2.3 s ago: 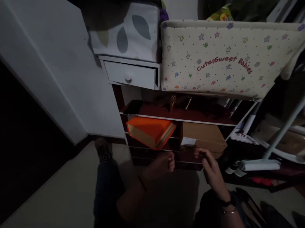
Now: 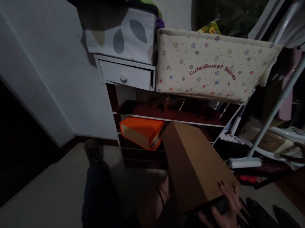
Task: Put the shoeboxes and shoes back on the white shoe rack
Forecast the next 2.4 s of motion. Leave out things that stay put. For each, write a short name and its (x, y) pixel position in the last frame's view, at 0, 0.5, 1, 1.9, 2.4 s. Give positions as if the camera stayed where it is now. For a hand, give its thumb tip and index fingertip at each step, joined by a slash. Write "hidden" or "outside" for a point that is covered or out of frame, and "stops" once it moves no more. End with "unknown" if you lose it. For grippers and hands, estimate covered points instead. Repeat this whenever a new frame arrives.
brown UGG shoebox: (198, 166) (215, 168) (204, 163) (198, 145) (198, 141)
right hand: (204, 203)/(212, 210) (224, 213)/(251, 200) (222, 191)/(214, 179) (200, 173)/(207, 169) (210, 159)/(220, 152)

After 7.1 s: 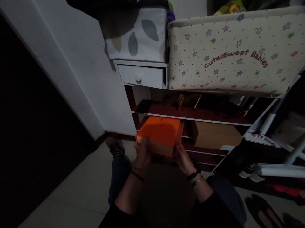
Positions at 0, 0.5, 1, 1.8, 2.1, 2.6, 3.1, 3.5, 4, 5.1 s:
orange shoebox: (160, 136) (159, 140) (159, 154) (159, 155) (161, 155) (161, 154) (157, 151) (157, 152) (159, 153) (162, 153)
right hand: (176, 145)/(174, 140) (176, 151)/(172, 147) (177, 175)/(173, 167) (176, 176)/(172, 169) (177, 175)/(172, 168) (178, 174)/(173, 167) (176, 177)/(174, 170) (177, 178)/(175, 172) (176, 179)/(175, 171) (181, 178)/(179, 170)

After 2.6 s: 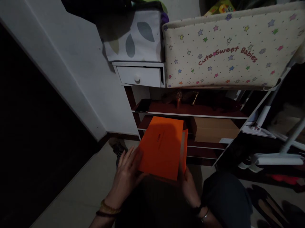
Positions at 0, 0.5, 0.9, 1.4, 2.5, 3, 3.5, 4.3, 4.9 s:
orange shoebox: (163, 149) (159, 146) (159, 147) (161, 148) (163, 147) (164, 150) (168, 145) (163, 146) (160, 144)
left hand: (148, 170)/(146, 153) (179, 176)/(182, 162) (177, 177)/(179, 165) (179, 182)/(178, 165) (179, 175)/(179, 156) (185, 173)/(183, 161) (192, 160)/(175, 153) (188, 169)/(190, 159) (184, 170)/(184, 156)
right hand: (179, 166)/(175, 161) (178, 169)/(176, 164) (178, 170)/(177, 165) (178, 171)/(176, 165) (182, 169)/(180, 162) (179, 167)/(178, 164) (183, 160)/(183, 152) unknown

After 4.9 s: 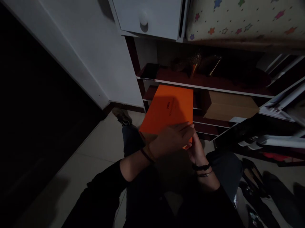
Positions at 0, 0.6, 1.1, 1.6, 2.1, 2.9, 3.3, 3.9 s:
brown UGG shoebox: (229, 107) (229, 107) (229, 107) (229, 107) (229, 107) (229, 107) (226, 107) (222, 107)
orange shoebox: (169, 116) (171, 115) (176, 113) (182, 108) (184, 106) (185, 102) (185, 101) (184, 99)
left hand: (192, 143)/(194, 130) (143, 125)/(135, 109) (160, 124)/(161, 117) (168, 111)/(168, 105) (170, 107)/(168, 103) (174, 102)/(171, 99) (172, 99)/(171, 100) (171, 95)/(170, 97)

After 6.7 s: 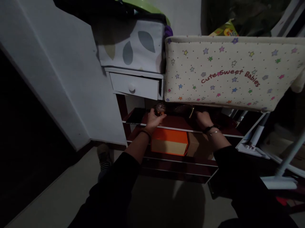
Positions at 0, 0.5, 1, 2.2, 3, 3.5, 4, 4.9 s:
glittery gold high heel: (160, 110) (160, 109) (161, 110) (166, 112) stops
dark red shoe: (218, 121) (218, 121) (218, 121) (218, 121) (218, 121) (218, 121) (218, 121) (218, 114)
left hand: (166, 115)/(159, 111) (166, 115)/(159, 110) (166, 116)/(160, 106) (170, 119)/(165, 107) (170, 121)/(164, 108) (170, 121)/(165, 108) (167, 118)/(157, 104) (223, 113)/(211, 106)

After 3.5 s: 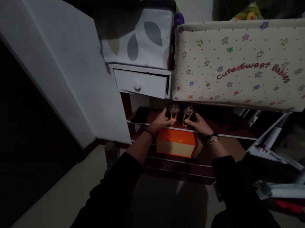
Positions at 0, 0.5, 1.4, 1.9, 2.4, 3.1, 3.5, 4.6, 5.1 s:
dark red shoe: hidden (222, 118) (224, 114) (207, 115) stops
dark red shoe: hidden (240, 123) (243, 122) (243, 122) (243, 122) (238, 118) (226, 117) (221, 118) (221, 119)
left hand: (177, 121)/(171, 107) (174, 118)/(163, 103) (235, 113)/(220, 105) (214, 115)/(206, 111) (212, 117)/(206, 114) (212, 117)/(203, 110) (212, 118)/(202, 108) (211, 120)/(204, 112) (212, 121)/(203, 112)
right hand: (184, 120)/(186, 110) (210, 127)/(216, 116) (254, 129)/(255, 129) unknown

